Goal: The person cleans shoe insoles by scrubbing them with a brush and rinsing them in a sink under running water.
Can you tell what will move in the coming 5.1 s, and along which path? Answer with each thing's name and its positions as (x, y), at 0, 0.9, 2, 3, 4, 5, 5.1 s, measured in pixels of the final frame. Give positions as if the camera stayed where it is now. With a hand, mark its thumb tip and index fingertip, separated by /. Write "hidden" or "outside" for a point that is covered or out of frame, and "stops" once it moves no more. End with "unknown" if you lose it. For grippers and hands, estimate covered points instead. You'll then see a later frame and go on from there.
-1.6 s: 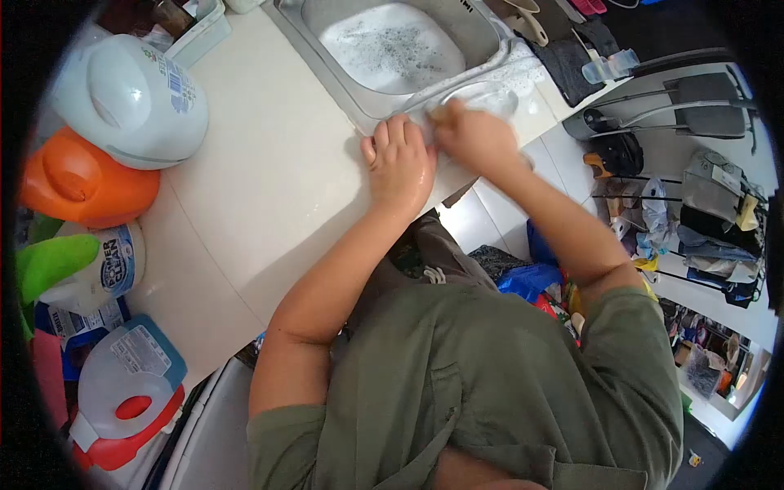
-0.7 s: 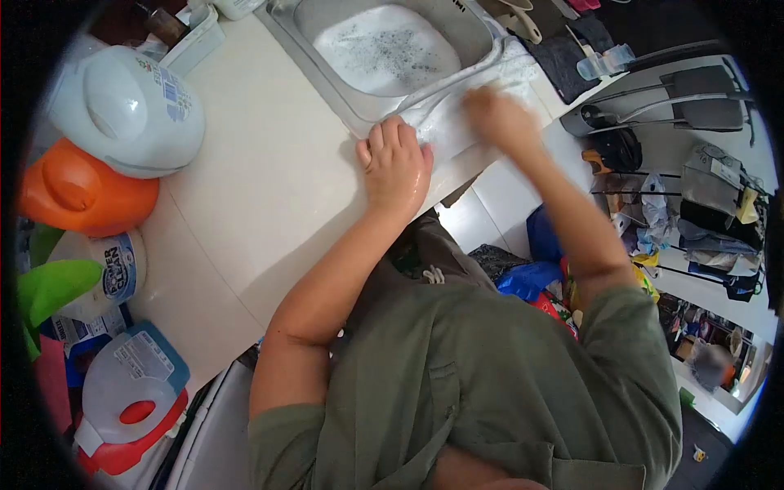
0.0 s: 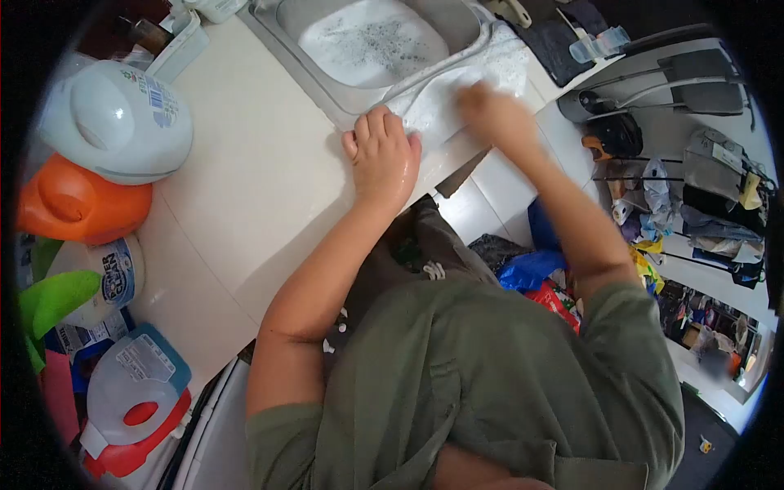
white shoe insole: (435, 110) (448, 103) (445, 101) (444, 98) (420, 113) (416, 122) (414, 122)
wooden-handled scrub brush: (473, 98) (497, 73) (484, 85) (494, 66) (456, 80) (454, 94) (448, 104)
left hand: (414, 139)/(399, 123) (432, 130)/(422, 106) (427, 128)/(419, 105) (427, 128)/(418, 104) (412, 145)/(389, 124) (413, 145)/(382, 121) (413, 145)/(383, 121)
right hand: (462, 101)/(477, 98) (480, 88)/(491, 91) (482, 83)/(496, 85) (487, 70)/(497, 70) (446, 87)/(447, 85) (449, 98)/(455, 88) (434, 121)/(446, 112)

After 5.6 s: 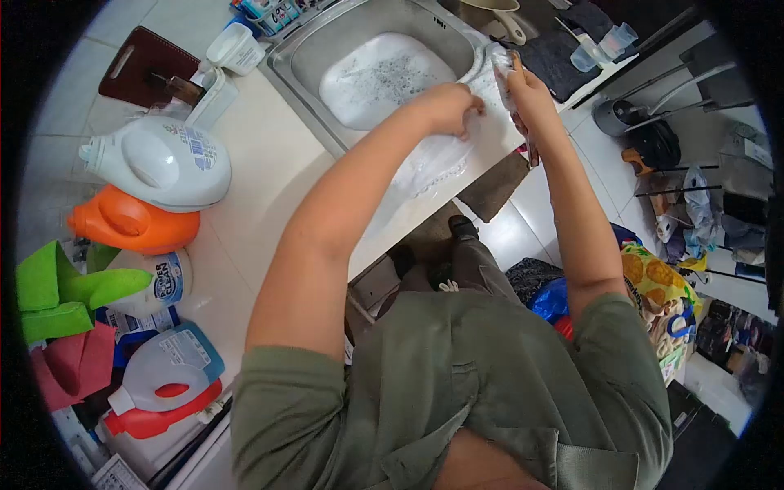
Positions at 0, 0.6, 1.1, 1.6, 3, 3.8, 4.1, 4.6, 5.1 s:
white shoe insole: (435, 157) (405, 124) (409, 164) (423, 151) (414, 176) (417, 174) (437, 146) stops
wooden-handled scrub brush: (519, 92) (493, 90) (424, 165) (405, 176) (460, 108) (447, 124) (411, 174) stops
left hand: (459, 134)/(475, 115) (352, 136)/(334, 117) (388, 183)/(374, 188) (385, 195)/(374, 196) stops
right hand: (505, 74)/(502, 85) (483, 95)/(493, 95) (415, 180)/(428, 162) (406, 190)/(420, 170) (443, 119)/(459, 114) (436, 133)/(452, 131) (406, 178)/(420, 167) (414, 171)/(433, 165) (414, 184)/(427, 171)

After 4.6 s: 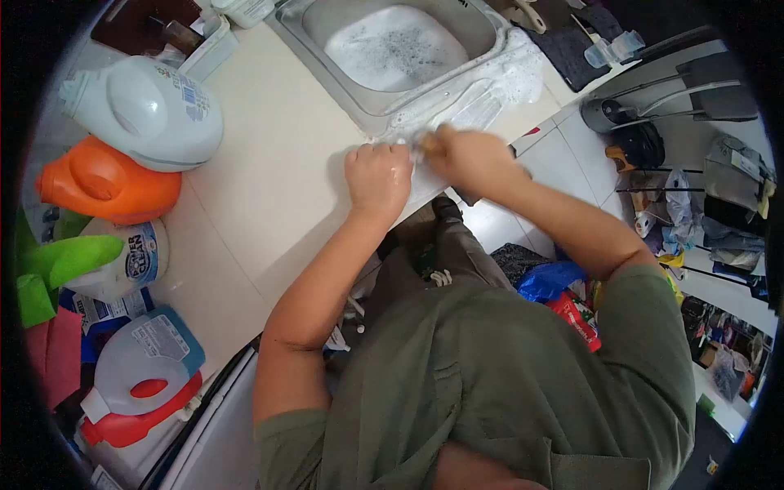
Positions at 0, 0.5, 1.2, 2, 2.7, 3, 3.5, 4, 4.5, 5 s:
white shoe insole: (463, 116) (462, 114) (432, 142) (426, 140) (438, 138) (447, 131) (443, 137) (455, 90) (441, 130) (439, 132)
wooden-handled scrub brush: (435, 146) (440, 142) (448, 140) (448, 127) (491, 61) (545, 45) (568, 95) (531, 75) (470, 94) (480, 81)
left hand: (403, 160)/(395, 163) (405, 157)/(396, 162) (408, 153)/(396, 161) (408, 152)/(395, 160) (403, 156)/(397, 162) (409, 147)/(387, 154) (483, 94)/(489, 75) (408, 119)/(381, 89) (417, 147)/(402, 153) (410, 152)/(404, 158)
right hand: (443, 136)/(459, 133) (442, 149)/(453, 139) (461, 116)/(478, 112) (462, 116)/(472, 110) (478, 72)/(493, 70) (532, 47)/(535, 57) (568, 67)/(556, 72) (532, 66)/(520, 74) (465, 100)/(474, 88) (465, 89)/(471, 83)

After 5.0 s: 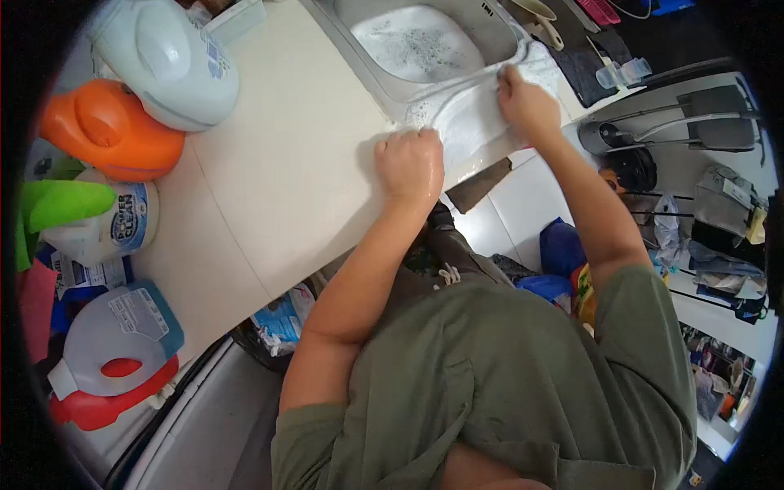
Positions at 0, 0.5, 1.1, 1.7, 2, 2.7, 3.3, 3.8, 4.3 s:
white shoe insole: (463, 125) (463, 124) (478, 104) (463, 121) (466, 120) (464, 121) (477, 111) (488, 39) outside
wooden-handled scrub brush: (506, 83) (511, 78) (448, 114) (501, 99) (518, 89) (492, 116) (570, 97) (589, 96) (425, 38)
left hand: (432, 141)/(425, 146) (431, 143)/(423, 151) (430, 139)/(424, 147) (433, 139)/(423, 145) (431, 139)/(423, 143) (432, 139)/(423, 144) (433, 135)/(418, 141) (503, 24)/(487, 7) outside
right hand: (492, 88)/(496, 84) (491, 85)/(490, 75) (459, 123)/(459, 109) (492, 105)/(496, 99) (507, 98)/(508, 87) (490, 120)/(490, 103) (569, 58)/(563, 52) (589, 73)/(580, 72) (436, 44)/(431, 32)

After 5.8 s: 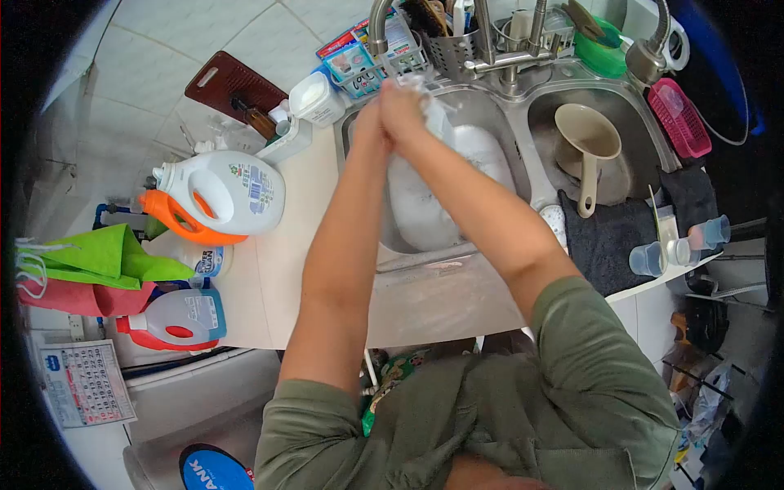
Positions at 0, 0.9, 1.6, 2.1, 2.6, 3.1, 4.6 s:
white shoe insole: (429, 116) (433, 130) (428, 122) (394, 101) (392, 110) (429, 105) (346, 136)
wooden-handled scrub brush: hidden hidden hidden hidden hidden (471, 187) (447, 61)
left hand: (396, 86)/(412, 87) (409, 61)/(405, 67) (402, 79)/(413, 79) (344, 52)/(354, 52) (362, 76)/(361, 71) (432, 80)/(427, 76) (320, 93)/(322, 78)
right hand: (388, 83)/(403, 83) (431, 108)/(425, 103) (414, 91)/(422, 95) (433, 142)/(428, 139) (427, 139)/(427, 139) (468, 202)/(464, 186) (436, 72)/(446, 63)

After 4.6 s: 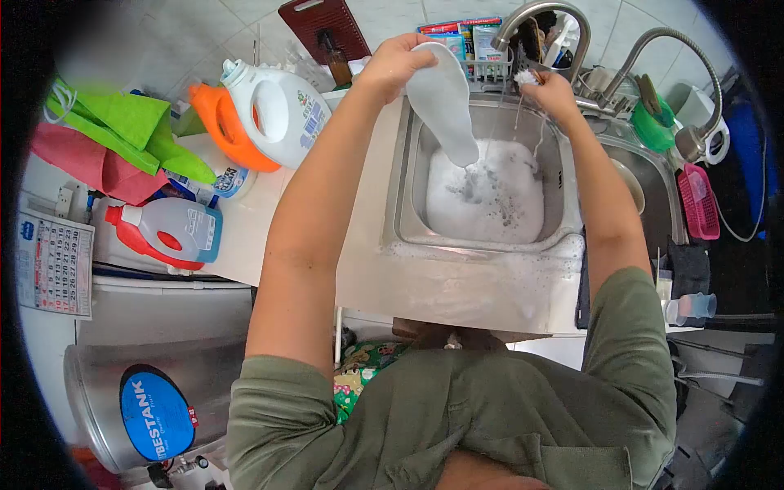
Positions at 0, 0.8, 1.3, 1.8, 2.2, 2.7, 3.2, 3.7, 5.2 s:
white shoe insole: (442, 104) (481, 145) (436, 128) (443, 285) (418, 282) (402, 272) (402, 270) (407, 270) (420, 276)
wooden-handled scrub brush: (534, 83) (530, 123) (525, 144) (517, 280) (466, 268) (437, 274) (437, 272) (442, 266) (476, 284)
left hand: (439, 59)/(443, 49) (495, 109)/(496, 87) (419, 134)/(426, 123) (428, 281)/(432, 257) (395, 289)/(396, 274) (396, 286)/(388, 267) stops
right hand: (523, 88)/(531, 84) (504, 115)/(522, 90) (528, 139)/(562, 144) (499, 268)/(526, 243) (463, 275)/(463, 246) (431, 275)/(445, 267) (442, 273)/(457, 258) (432, 270)/(447, 264) (456, 288)/(468, 274)

